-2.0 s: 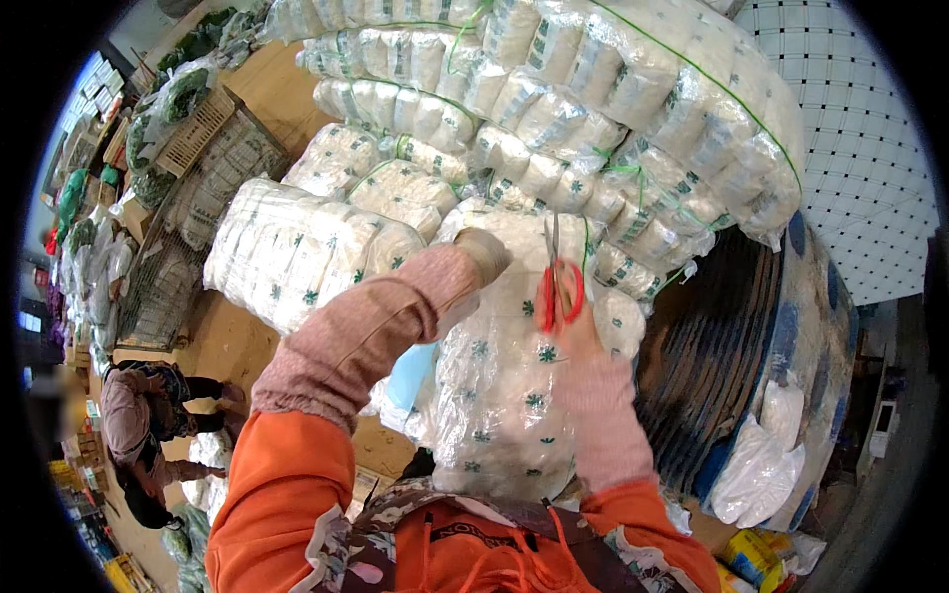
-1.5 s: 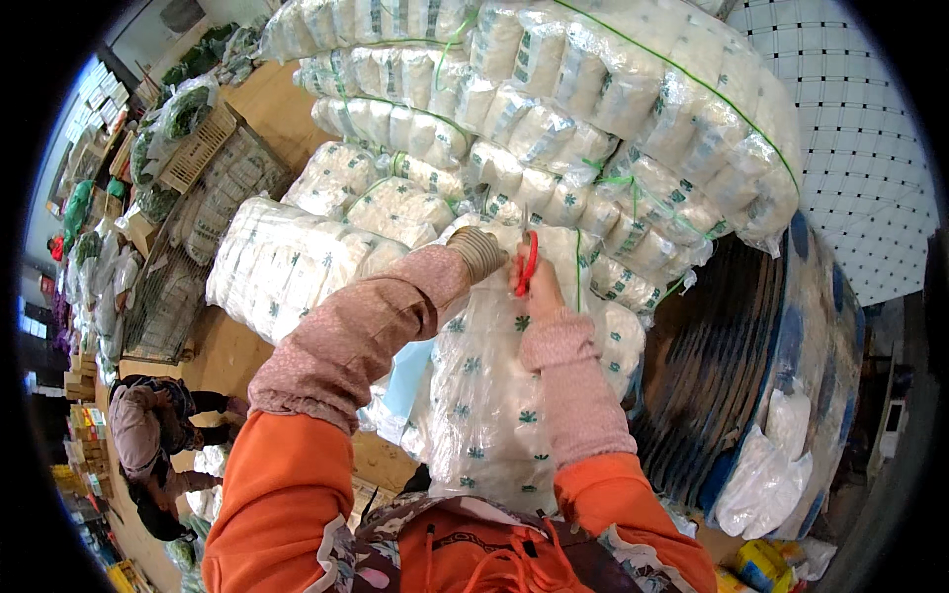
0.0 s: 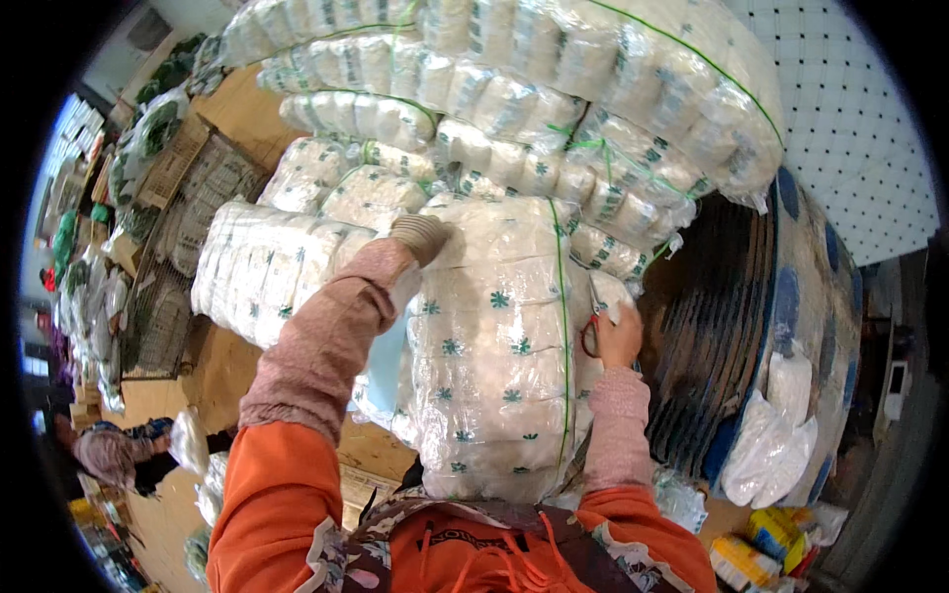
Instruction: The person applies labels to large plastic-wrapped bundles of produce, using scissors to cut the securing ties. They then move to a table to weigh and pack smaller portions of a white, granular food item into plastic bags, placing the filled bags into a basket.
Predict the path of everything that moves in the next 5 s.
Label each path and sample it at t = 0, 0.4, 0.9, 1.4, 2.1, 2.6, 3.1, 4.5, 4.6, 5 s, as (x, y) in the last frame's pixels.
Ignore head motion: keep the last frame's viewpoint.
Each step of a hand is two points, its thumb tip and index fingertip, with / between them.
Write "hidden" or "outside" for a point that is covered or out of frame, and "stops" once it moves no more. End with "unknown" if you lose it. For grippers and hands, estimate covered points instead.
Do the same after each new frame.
large plastic-wrapped bundle: (497, 344) (495, 349) (497, 363) (491, 346) (474, 364) stops
long blue label backing strip: (385, 363) (386, 368) (386, 375) (389, 377) (369, 399) (305, 473) (286, 480) (393, 382) stops
white printed label: hidden hidden hidden hidden hidden (339, 487) (338, 485) (496, 210) hidden hidden
left hand: (439, 238)/(439, 234) (464, 222)/(470, 215) (421, 262)/(421, 252) (446, 246)/(425, 237) (337, 351)/(335, 327) (294, 464)/(287, 449) (334, 510)/(340, 479) (469, 223)/(461, 211) stops
right hand: (593, 313)/(619, 298) (512, 254)/(554, 220) (562, 293)/(571, 287) (490, 239)/(494, 232) (541, 338)/(539, 335) (356, 480)/(353, 482) (344, 477)/(341, 467) (507, 214)/(508, 211) (501, 221)/(504, 212) (486, 237)/(485, 225)

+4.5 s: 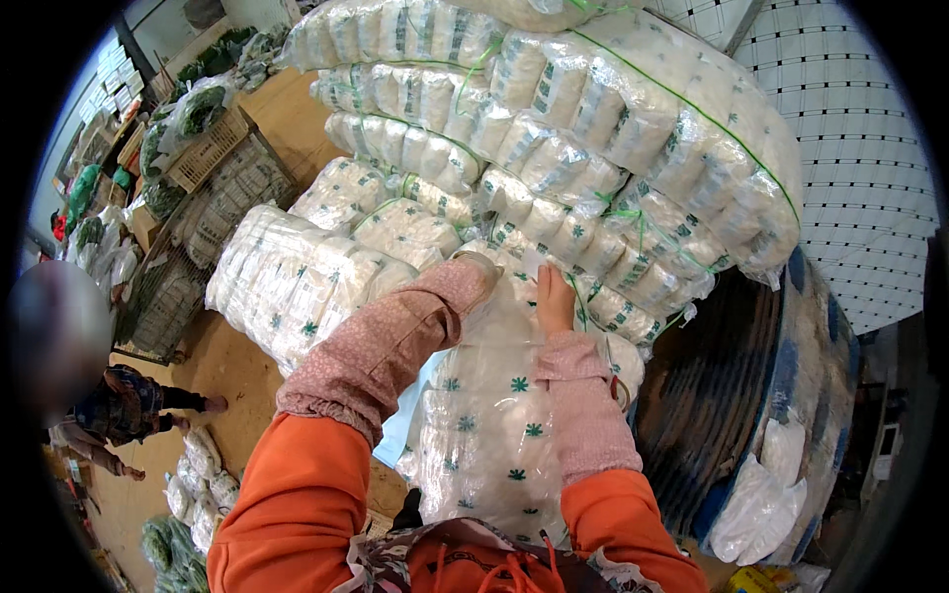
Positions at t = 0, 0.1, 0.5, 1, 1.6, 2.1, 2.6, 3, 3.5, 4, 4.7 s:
long blue label backing strip: (403, 415) (400, 413) (408, 409) (402, 437) (312, 481) (319, 481) (415, 459) (395, 445) (374, 430) (306, 474) (410, 461)
white printed label: hidden hidden hidden hidden (413, 459) (406, 472) (558, 361) (549, 292) hidden hidden hidden
white printed label: hidden hidden hidden hidden hidden hidden hidden hidden hidden (385, 457) (481, 441)
left hand: (503, 271)/(494, 258) (505, 269)/(492, 259) (507, 267)/(493, 257) (437, 346)/(445, 326) (406, 453)/(383, 406) (404, 500)/(409, 474) (399, 487)/(407, 450) (493, 326)/(496, 304) (381, 374)/(395, 349) (383, 464)/(364, 414) (380, 481)/(382, 455)
right hand: (545, 270)/(545, 266) (538, 275)/(542, 267) (521, 288)/(522, 277) (496, 301)/(505, 276) (433, 468)/(436, 474) (441, 463)/(448, 457) (563, 358)/(531, 352) (552, 298)/(553, 288) (503, 335)/(505, 313) (407, 451)/(408, 459) (495, 449)/(492, 430)

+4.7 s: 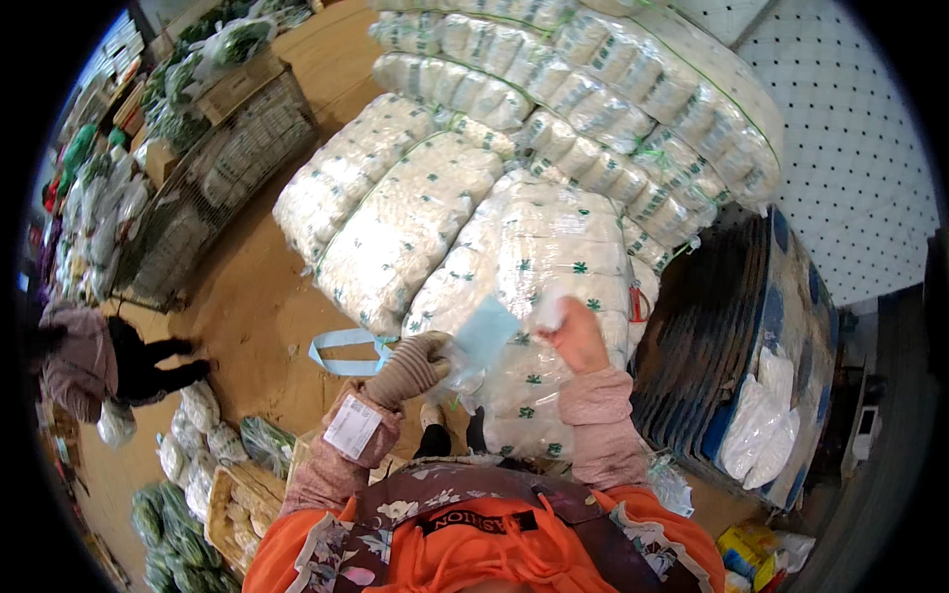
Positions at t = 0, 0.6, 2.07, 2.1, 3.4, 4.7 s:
long blue label backing strip: (477, 341) (453, 344) (369, 360) (369, 361) (367, 336) (371, 379)
white printed label: (552, 307) (576, 248) (570, 255) stops
white printed label: hidden hidden (468, 348) (468, 350) hidden (569, 291)
left hand: (447, 363)/(447, 339) (508, 264)/(516, 261) (456, 373)/(459, 342) (457, 377)/(461, 353) (494, 310)/(497, 301) (457, 411)/(468, 389)
right hand: (563, 314)/(554, 305) (587, 256)/(584, 243) (490, 348)/(493, 355) (491, 350)/(494, 355) (559, 304)/(562, 286) (500, 383)/(502, 374)

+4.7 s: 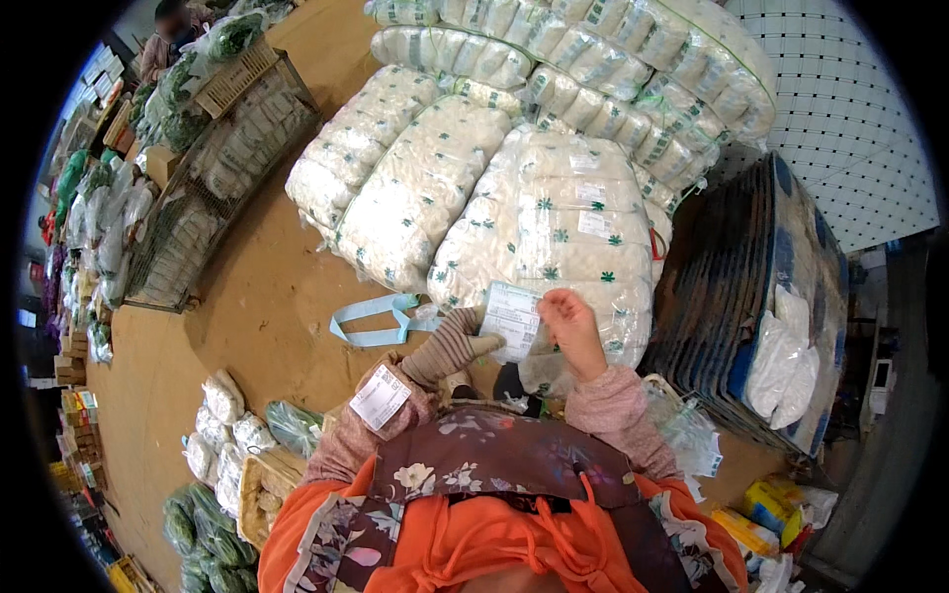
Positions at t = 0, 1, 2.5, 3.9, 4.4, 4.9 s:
long blue label backing strip: (408, 319) (436, 291) (415, 312) (437, 346) (446, 341) (447, 349)
white printed label: (512, 314) hidden (585, 258) stops
white printed label: hidden (528, 303) (619, 281) (589, 299) stops
white printed label: hidden hidden hidden (524, 391) (605, 310) (582, 339)
left hand: (498, 341)/(506, 320) (516, 307)/(521, 284) (557, 322)/(563, 306) (514, 401)/(519, 387) (550, 365)/(558, 330) (520, 373)/(532, 342)
right hand: (538, 308)/(538, 301) (579, 274)/(578, 257) (624, 287)/(612, 277) (542, 392)/(544, 380) (614, 319)/(602, 316) (615, 365)/(622, 343)

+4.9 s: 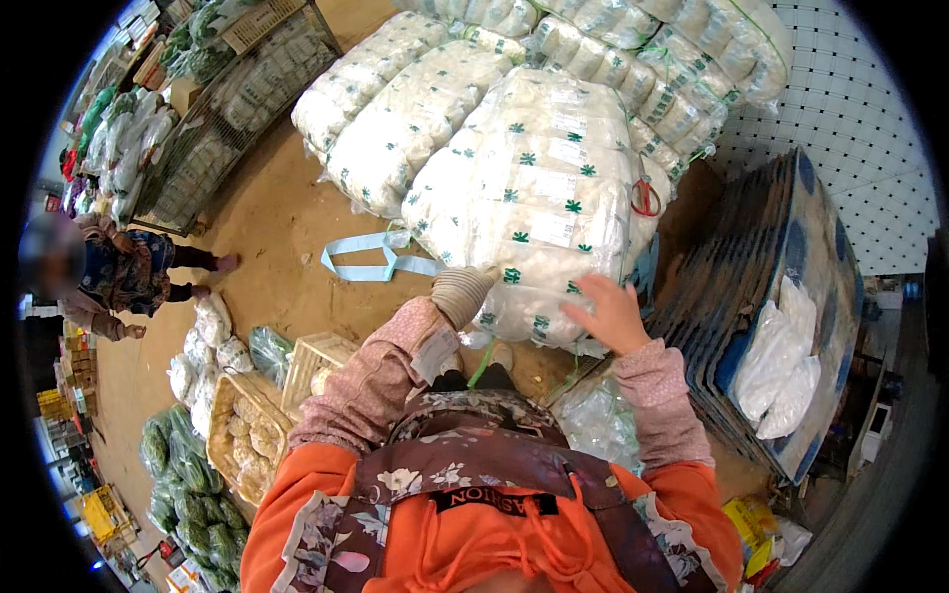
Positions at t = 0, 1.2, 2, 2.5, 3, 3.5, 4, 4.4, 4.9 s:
long blue label backing strip: (397, 262) (366, 286) (418, 314) (405, 349) (447, 355) (462, 353) (479, 357) (401, 459) (359, 559)
left hand: (470, 301)/(490, 271) (430, 372)/(446, 353) (512, 321)/(521, 303) (508, 348)/(520, 331) (514, 367)/(528, 338) (542, 371)/(541, 347) (495, 466)/(493, 459) (401, 569)/(405, 560) outside/(413, 592)
right hand: (572, 306)/(584, 282) (477, 329)/(482, 326) (543, 350)/(537, 304) (573, 356)/(572, 319) (543, 308)/(536, 297) (553, 349)/(536, 313) (565, 355)/(540, 328) (494, 472)/(500, 463) (376, 583)/(369, 580)

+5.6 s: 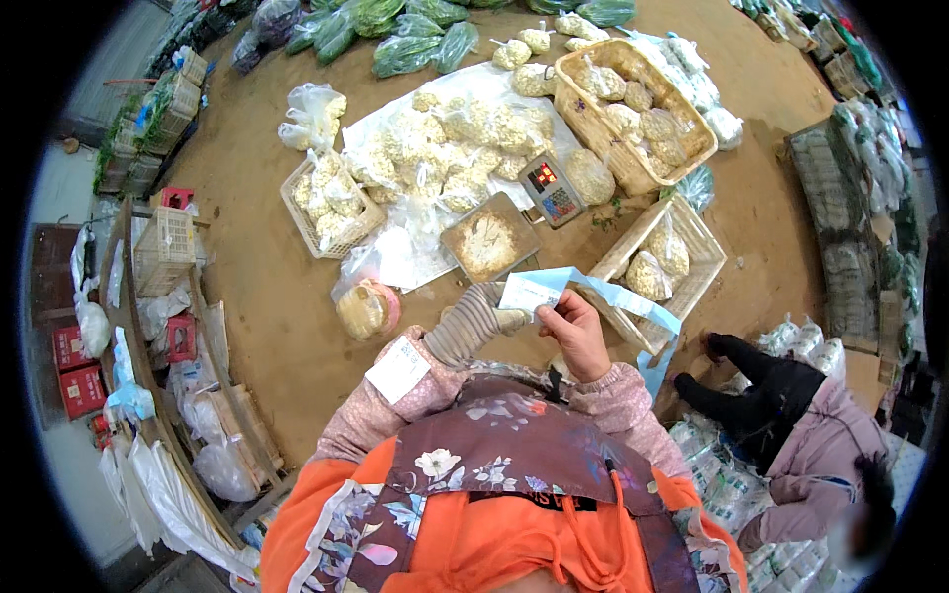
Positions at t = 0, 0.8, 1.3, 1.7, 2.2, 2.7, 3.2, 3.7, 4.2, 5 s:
long blue label backing strip: (596, 286) (483, 239) (423, 214) (415, 194) (445, 220) (427, 217) (399, 205) (430, 224) (472, 244) (463, 236)
white printed label: (525, 295) (498, 217) (456, 203) (447, 194) (451, 197) (464, 160) (415, 141) hidden hidden hidden
clear bag of peeled garlic: hidden hidden hidden hidden hidden (430, 145) (430, 145) (459, 159) hidden hidden
left hand: (527, 317)/(532, 300) (468, 235)/(480, 231) (442, 187)/(455, 197) (438, 174)/(451, 183) (448, 207)/(456, 201) (413, 220)/(411, 222) (394, 214)/(396, 211) (404, 219)/(400, 219) (467, 196)/(461, 194) (466, 225)/(465, 221)
right hand: (547, 308)/(544, 297) (507, 196)/(506, 195) (465, 213)/(466, 218) (448, 206)/(449, 210) (457, 194)/(462, 192) (465, 152)/(466, 162) (410, 151)/(421, 135) (471, 139)/(468, 149) (681, 254)/(678, 256) (443, 188)/(440, 188)

